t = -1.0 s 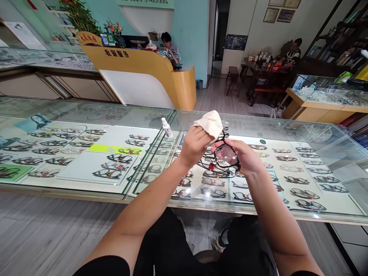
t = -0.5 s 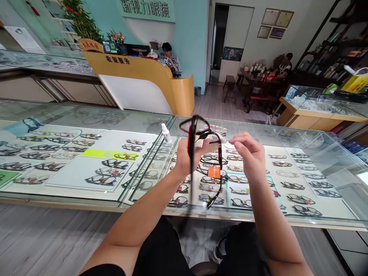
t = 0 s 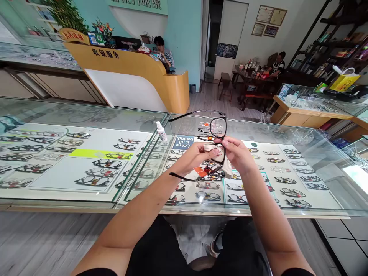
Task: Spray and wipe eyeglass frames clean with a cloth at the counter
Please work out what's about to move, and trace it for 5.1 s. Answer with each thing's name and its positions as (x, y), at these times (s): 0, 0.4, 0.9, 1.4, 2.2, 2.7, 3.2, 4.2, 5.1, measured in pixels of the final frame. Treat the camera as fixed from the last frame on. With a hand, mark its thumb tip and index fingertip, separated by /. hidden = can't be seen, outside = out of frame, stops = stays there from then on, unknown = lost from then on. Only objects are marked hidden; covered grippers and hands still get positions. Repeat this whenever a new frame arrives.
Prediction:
black-framed eyeglasses with orange tag: (216, 141) (216, 141) (218, 141) (217, 142) (213, 141) (216, 140) (216, 139) (229, 146) (212, 143)
beige cleaning cloth: (219, 156) (219, 158) (218, 159) (222, 160) (223, 162) (222, 158) (221, 158) (207, 151) (207, 157)
left hand: (225, 154)/(214, 158) (222, 159)/(220, 153) (206, 152)/(222, 151) (222, 157)/(214, 159) (219, 147)/(218, 143) (222, 153)/(221, 140) (217, 145)/(221, 140) (202, 136)/(208, 144) (206, 141)/(208, 154)
right hand: (222, 141)/(219, 145) (221, 141)/(218, 144) (223, 140)/(219, 142) (222, 141)/(217, 142) (218, 142)/(215, 143) (222, 138)/(217, 138) (222, 138)/(217, 138) (242, 141)/(237, 140) (221, 146)/(213, 147)

